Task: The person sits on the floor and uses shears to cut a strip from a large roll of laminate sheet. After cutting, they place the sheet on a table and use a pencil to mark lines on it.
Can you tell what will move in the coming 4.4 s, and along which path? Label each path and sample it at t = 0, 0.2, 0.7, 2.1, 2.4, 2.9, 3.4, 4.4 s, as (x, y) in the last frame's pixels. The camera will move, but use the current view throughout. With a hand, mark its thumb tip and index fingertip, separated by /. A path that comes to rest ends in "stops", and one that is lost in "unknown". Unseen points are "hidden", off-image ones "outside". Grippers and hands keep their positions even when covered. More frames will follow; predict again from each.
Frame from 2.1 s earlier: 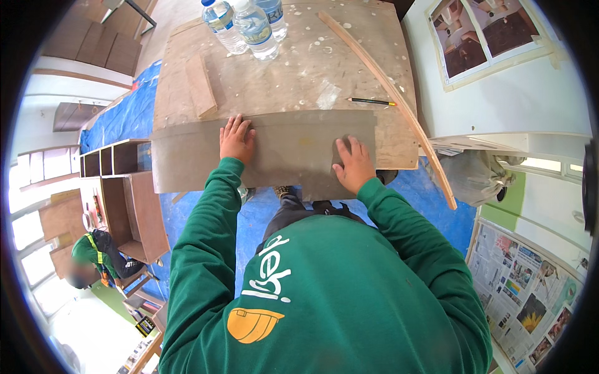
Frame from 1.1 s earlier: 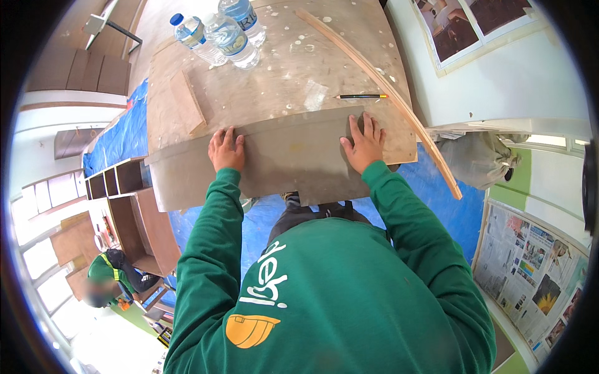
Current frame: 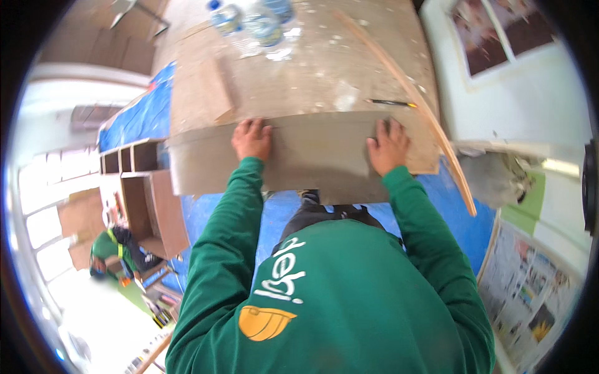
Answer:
grey-brown laminate sheet: (290, 152) (284, 154) (253, 160) (255, 161) (273, 158) (274, 155) (273, 156) (276, 163)
left hand: (268, 128)/(260, 119) (274, 125)/(266, 115) (222, 136)/(207, 127) (183, 140)/(178, 140) (182, 134)/(173, 127) (193, 129)/(185, 119) (205, 137)/(208, 127) (220, 139)/(216, 129)
right hand: (370, 141)/(382, 121) (371, 136)/(385, 116) (372, 137)/(385, 116) (383, 141)/(395, 131) (399, 142)/(411, 131) (415, 145)/(425, 135) (422, 143)/(431, 135) (429, 145)/(436, 135)

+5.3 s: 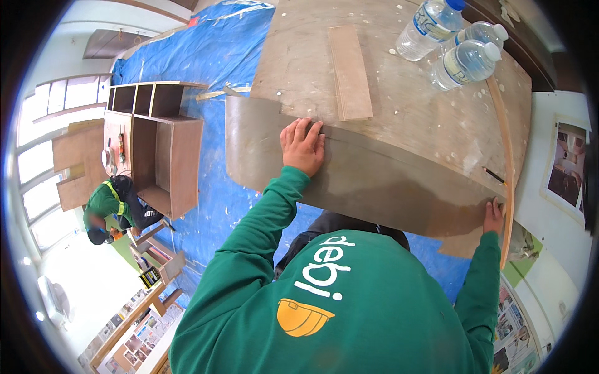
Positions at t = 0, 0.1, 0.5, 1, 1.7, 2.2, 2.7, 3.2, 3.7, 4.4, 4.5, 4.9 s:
grey-brown laminate sheet: (367, 178) (367, 175) (389, 184) (422, 193) (436, 205) (430, 202) (419, 190) (403, 190) (400, 190) (420, 200) stops
black and yellow pencil: (494, 175) (494, 175) (494, 175) (494, 175) (494, 175) (494, 175) (495, 166) (507, 202) (504, 229) (503, 233) (497, 227) (486, 213)
left hand: (320, 137)/(320, 123) (319, 136)/(318, 123) (311, 133)/(312, 119) (414, 179)/(431, 168) (453, 189)/(462, 184) stops
right hand: (489, 204)/(495, 198) (487, 203)/(494, 197) (481, 202)/(490, 195) (475, 201)/(487, 193) (471, 200)/(488, 192) (486, 197)/(496, 192) (492, 179)/(495, 172) (497, 210)/(498, 198) (497, 225)/(499, 218) (500, 228)/(500, 225) (493, 223)/(493, 220) (481, 209)/(481, 206)

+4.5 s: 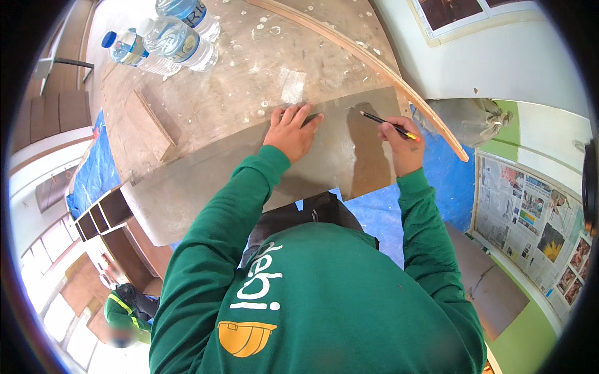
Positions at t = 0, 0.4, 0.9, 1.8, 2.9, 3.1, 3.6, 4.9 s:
black and yellow pencil: (388, 125) (358, 123) (361, 120) (426, 115) (390, 123) (399, 120) (375, 95) (375, 99)
right hand: (385, 124)/(386, 121) (353, 123)/(354, 119) (356, 120)/(356, 117) (421, 112)/(422, 110) (382, 122)/(391, 110) (384, 122)/(392, 109) (375, 119)/(370, 102) (373, 120)/(369, 103)

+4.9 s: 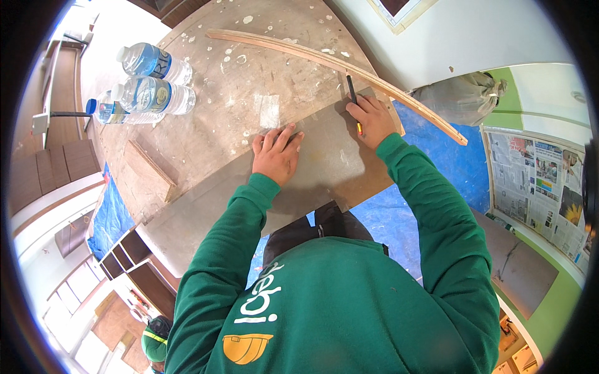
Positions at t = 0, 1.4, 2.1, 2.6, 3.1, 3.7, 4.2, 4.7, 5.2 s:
grey-brown laminate sheet: (279, 189) (279, 189) (279, 187) (277, 179) (281, 180) (281, 176) (275, 182) stops
black and yellow pencil: (355, 103) (355, 99) (353, 98) (402, 129) (377, 137) (363, 124) (338, 141) (339, 142) (372, 123)
left hand: (295, 152)/(300, 135) (295, 150)/(300, 135) (295, 151)/(308, 128) (301, 133)/(307, 128) (302, 119)/(340, 107) stops
right hand: (359, 124)/(350, 109) (357, 115)/(349, 102) (356, 115)/(348, 103) (388, 132)/(392, 118) (367, 131)/(381, 117) (353, 118)/(371, 104) (326, 140)/(343, 120) (332, 140)/(341, 123) (365, 115)/(375, 102)

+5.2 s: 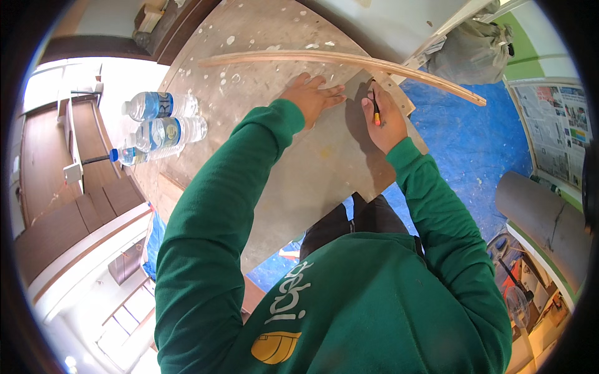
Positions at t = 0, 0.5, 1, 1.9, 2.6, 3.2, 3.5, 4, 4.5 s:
grey-brown laminate sheet: (295, 182) (289, 188) (290, 190) (290, 193) (291, 192) (297, 199) (291, 198) (266, 211) (257, 217)
black and yellow pencil: (375, 106) (326, 158) (330, 152) (312, 147) (352, 128) (305, 162) (307, 158) (317, 158) (320, 152)
left hand: (309, 120)/(343, 97) (310, 118)/(344, 97) (314, 114)/(346, 96) (312, 114)/(346, 98) (313, 117)/(347, 97) (315, 114)/(342, 76) (285, 123)/(280, 104) (229, 221)/(221, 214) (224, 236)/(215, 230)
right hand: (366, 99)/(373, 83) (317, 156)/(323, 133) (319, 157)/(317, 149) (302, 150)/(300, 148) (345, 124)/(344, 128) (314, 161)/(298, 142) (318, 159)/(302, 139) (325, 157)/(303, 137) (325, 151)/(304, 134)

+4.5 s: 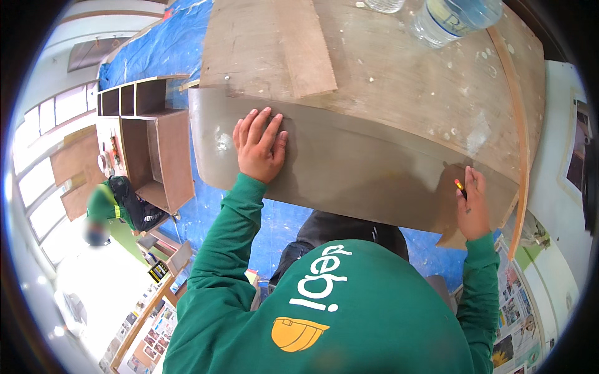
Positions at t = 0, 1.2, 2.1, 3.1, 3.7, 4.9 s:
grey-brown laminate sheet: (360, 166) (339, 165) (337, 167) (360, 170) (372, 172) (373, 172)
black and yellow pencil: (461, 189) (467, 189) (467, 190) (460, 186) (456, 181) (393, 175)
left hand: (282, 134)/(280, 117) (286, 134)/(277, 115) (283, 134)/(275, 116) (300, 121)/(273, 113) (301, 116)/(260, 104) (303, 112)/(269, 111)
right hand: (464, 193)/(469, 166) (468, 192)/(470, 166) (467, 192)/(470, 167) (461, 190)/(468, 166) (457, 187)/(465, 165) (386, 178)/(383, 163)

